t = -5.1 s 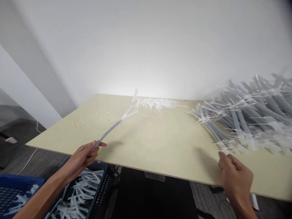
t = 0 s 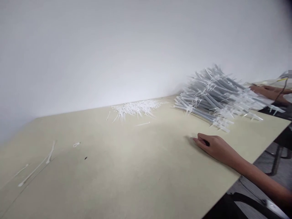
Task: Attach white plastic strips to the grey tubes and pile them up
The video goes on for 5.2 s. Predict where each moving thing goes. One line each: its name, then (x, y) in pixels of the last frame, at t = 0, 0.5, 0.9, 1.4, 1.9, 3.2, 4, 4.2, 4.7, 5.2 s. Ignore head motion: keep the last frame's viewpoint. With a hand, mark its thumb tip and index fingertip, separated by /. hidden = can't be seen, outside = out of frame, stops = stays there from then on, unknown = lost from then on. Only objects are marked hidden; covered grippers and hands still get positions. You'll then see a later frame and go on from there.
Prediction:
grey Y-shaped tube: hidden hidden hidden (182, 126) (183, 100) (178, 130) (181, 131) (184, 132) (184, 134) (180, 137)
white plastic zip tie: (143, 124) (143, 124) (143, 124) (143, 124) hidden hidden (154, 124) (153, 123) (159, 115) (164, 123)
right hand: (195, 141)/(206, 146) (197, 141)/(205, 148) (199, 141)/(208, 148) (196, 123)/(185, 127) (190, 101)/(183, 102) (170, 118)/(167, 120) (173, 118)/(174, 116) (176, 117)/(176, 115) (176, 117)/(176, 118) (174, 119)/(174, 120)

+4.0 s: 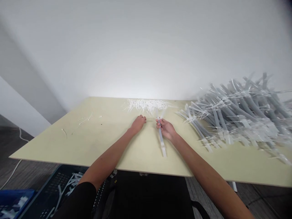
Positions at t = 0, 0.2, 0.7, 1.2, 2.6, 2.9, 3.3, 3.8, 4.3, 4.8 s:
grey Y-shaped tube: (160, 131) (162, 133) (161, 134) (157, 135) (164, 135) (164, 135) (163, 137) (163, 136) (162, 138) (165, 135)
white plastic zip tie: (148, 120) (147, 119) (148, 115) (151, 122) (156, 125) (157, 126) (157, 127) stops
left hand: (146, 121)/(146, 121) (144, 121)/(145, 122) (144, 113)/(144, 112) (148, 120)/(147, 120) (154, 126)/(154, 125) (155, 127)/(155, 125) (156, 128)/(156, 126) (156, 128)/(156, 126) (157, 129)/(156, 128) (157, 128)/(155, 129)
right hand: (159, 120)/(160, 119) (161, 120)/(162, 119) (161, 120)/(161, 121) (159, 121)/(157, 122) (162, 119)/(160, 123) (158, 122)/(161, 125) (158, 123)/(161, 125) (158, 122)/(161, 124) stops

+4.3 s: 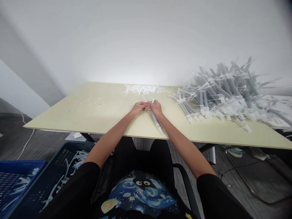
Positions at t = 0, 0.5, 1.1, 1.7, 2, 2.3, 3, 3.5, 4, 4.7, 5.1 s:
right hand: (148, 102)/(150, 103) (154, 100)/(152, 102) (151, 103)/(150, 103) (153, 101)/(153, 98) (150, 102)/(152, 98) (148, 104)/(152, 98) (149, 102)/(153, 97) (153, 99)/(153, 96) (151, 100)/(150, 97) (150, 101)/(152, 102) (151, 100)/(151, 101)

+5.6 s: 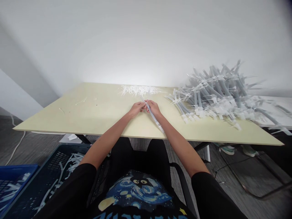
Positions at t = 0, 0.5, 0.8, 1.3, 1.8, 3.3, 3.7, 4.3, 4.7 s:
left hand: (146, 103)/(146, 107) (146, 104)/(145, 106) (146, 103)/(146, 107) (145, 106)/(144, 110) (141, 99)/(144, 105) (140, 108)/(140, 108) (142, 104)/(143, 105) (141, 103)/(142, 105) (140, 104)/(141, 105)
right hand: (147, 100)/(145, 102) (146, 101)/(146, 105) (149, 99)/(148, 103) (146, 103)/(147, 102) (150, 99)/(149, 99) (153, 98)/(151, 101) (148, 100)/(149, 103) stops

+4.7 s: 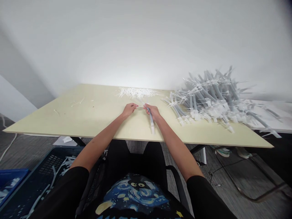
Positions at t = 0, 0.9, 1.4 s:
right hand: (145, 104)/(145, 107) (150, 101)/(146, 103) (149, 100)/(145, 104)

